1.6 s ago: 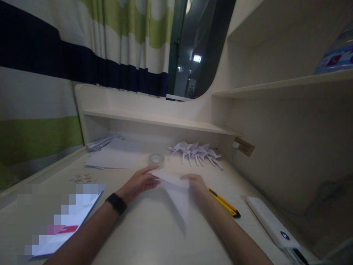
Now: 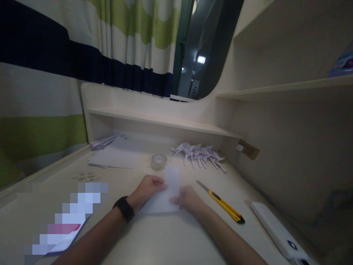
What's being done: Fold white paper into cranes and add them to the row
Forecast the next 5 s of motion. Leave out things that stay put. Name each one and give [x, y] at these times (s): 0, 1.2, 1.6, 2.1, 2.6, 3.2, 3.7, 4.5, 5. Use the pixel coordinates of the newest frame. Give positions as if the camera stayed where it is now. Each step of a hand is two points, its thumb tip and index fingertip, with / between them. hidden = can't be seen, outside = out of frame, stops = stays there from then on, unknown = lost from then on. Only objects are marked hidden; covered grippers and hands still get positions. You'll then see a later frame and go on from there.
white paper sheet: [164, 196] [167, 206] [168, 207] [168, 206] [168, 202] [176, 221] [176, 220] [177, 218] [175, 213]
left hand: [170, 187]/[167, 189] [170, 195]/[167, 196] [171, 196]/[168, 196] [173, 194]/[170, 194] [173, 190]/[170, 192] [172, 184]/[171, 191] [171, 182]/[167, 191] [170, 192]/[167, 196] [168, 187]/[163, 193]
right hand: [171, 201]/[170, 199] [181, 182]/[183, 188] [184, 179]/[184, 185] [183, 179]/[182, 186] [179, 182]/[180, 189] [173, 194]/[177, 199] [172, 192]/[176, 199] [173, 201]/[175, 202] [179, 196]/[179, 197]

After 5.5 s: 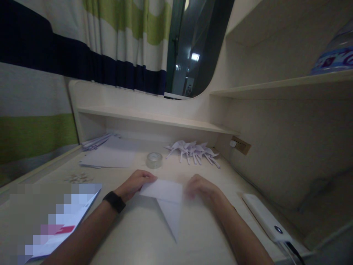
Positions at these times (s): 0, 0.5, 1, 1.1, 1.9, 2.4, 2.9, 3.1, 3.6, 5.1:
white paper sheet: [168, 199] [172, 198] [177, 199] [181, 196] [175, 210] [177, 214] [166, 206] [169, 205] [169, 210] [163, 207]
left hand: [158, 178]/[155, 184] [163, 185]/[160, 191] [165, 191]/[161, 198] [162, 190]/[161, 196] [166, 191]/[165, 196] [168, 196]/[167, 201] [161, 189]/[157, 194] [162, 188]/[160, 194] [163, 193]/[163, 196] [158, 190]/[155, 193]
right hand: [189, 189]/[187, 192] [174, 183]/[177, 187] [178, 183]/[179, 185] [181, 180]/[183, 182] [175, 196]/[176, 197] [174, 199]/[173, 199] [187, 194]/[185, 196] [178, 182]/[174, 184] [169, 194]/[172, 197] [182, 193]/[182, 195]

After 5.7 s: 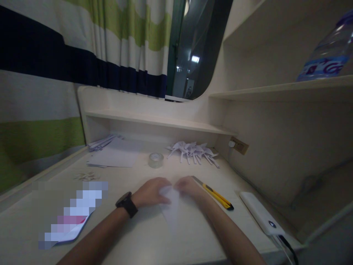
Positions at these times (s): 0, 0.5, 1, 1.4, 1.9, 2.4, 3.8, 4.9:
white paper sheet: [170, 205] [171, 208] [170, 211] [169, 209] [166, 209] [166, 207] [165, 213] [164, 212]
yellow utility knife: [216, 195] [216, 195] [211, 192] [211, 197] [194, 218] [192, 209] [185, 205] [184, 209]
left hand: [169, 200]/[171, 185] [169, 201]/[173, 192] [167, 199]/[170, 197] [163, 199]/[167, 198] [161, 196]/[164, 197] [161, 195]/[164, 199] [176, 206]/[179, 193] [172, 206]/[170, 190]
right hand: [175, 188]/[176, 191] [194, 180]/[193, 182] [208, 192]/[210, 192] [211, 199]/[211, 193] [202, 220]/[191, 209] [198, 210]/[186, 202] [191, 206]/[183, 199] [188, 211]/[184, 203]

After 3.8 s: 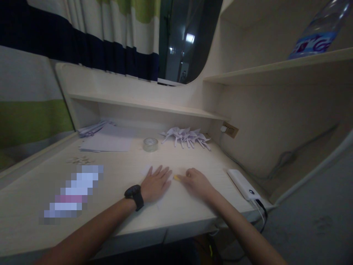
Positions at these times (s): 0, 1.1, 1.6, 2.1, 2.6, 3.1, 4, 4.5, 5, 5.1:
white paper sheet: [161, 188] [160, 188] [160, 189] [160, 189] [159, 190] [159, 190] [163, 184] [161, 177] [158, 184] [157, 184]
yellow utility knife: [178, 178] [178, 180] [177, 182] [176, 183] [175, 185] [175, 185] [193, 177] [190, 172] [193, 174] [193, 174]
left hand: [171, 182]/[173, 172] [167, 182]/[165, 170] [167, 183]/[163, 169] [167, 184]/[163, 170] [166, 185]/[163, 171] [166, 186]/[163, 171] [170, 192]/[170, 175] [161, 190]/[170, 187] [143, 184]/[144, 191] [142, 183]/[142, 189]
right hand: [184, 182]/[177, 177] [182, 185]/[178, 180] [181, 186]/[179, 183] [181, 189]/[179, 185] [181, 192]/[180, 188] [182, 192]/[180, 188] [196, 183]/[193, 178] [197, 179]/[191, 172] [197, 173]/[192, 171] [195, 177]/[191, 174]

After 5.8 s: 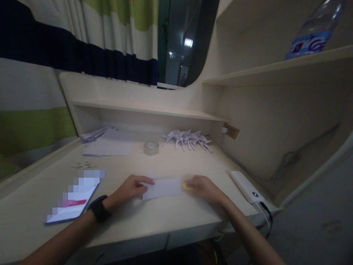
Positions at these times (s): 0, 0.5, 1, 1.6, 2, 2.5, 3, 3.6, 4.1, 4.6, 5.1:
white paper sheet: [161, 186] [160, 185] [162, 188] [167, 188] [167, 188] [168, 189] [169, 189] hidden hidden hidden [166, 191]
yellow utility knife: [186, 186] [185, 188] [185, 192] [184, 193] [184, 193] [185, 195] [185, 195] [182, 198] [183, 199] [182, 199] [180, 200]
left hand: [148, 188]/[154, 186] [149, 186]/[152, 182] [150, 189]/[152, 186] [169, 190]/[175, 182] [169, 191]/[173, 181] unknown
right hand: [189, 190]/[185, 187] [189, 193]/[184, 188] [191, 194]/[184, 191] [190, 195]/[184, 192] [188, 196]/[183, 192] [191, 197]/[186, 196] [191, 197]/[186, 195] [189, 200]/[184, 199] [190, 202]/[185, 201] [189, 202]/[183, 198] [184, 203]/[179, 199]

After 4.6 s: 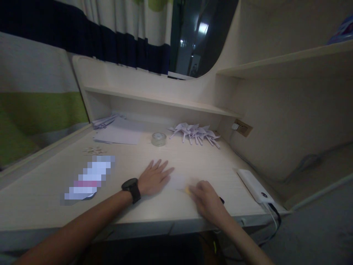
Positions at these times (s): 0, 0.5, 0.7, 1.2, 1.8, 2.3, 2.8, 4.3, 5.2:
white paper sheet: hidden [172, 181] [172, 181] [172, 182] [171, 182] [164, 178] [156, 171] [164, 187] [164, 187]
yellow utility knife: [189, 191] [186, 192] [186, 192] [185, 192] [184, 193] [207, 180] [207, 178] [225, 181] [225, 181]
white paper strip: hidden hidden hidden hidden hidden [174, 185] [173, 181] [178, 154] [173, 156]
right hand: [194, 195]/[189, 190] [191, 195]/[185, 191] [191, 195]/[185, 191] [190, 194]/[186, 193] [190, 196]/[184, 194] [209, 182]/[205, 177] [210, 180]/[206, 176] [184, 148]/[183, 151] unknown

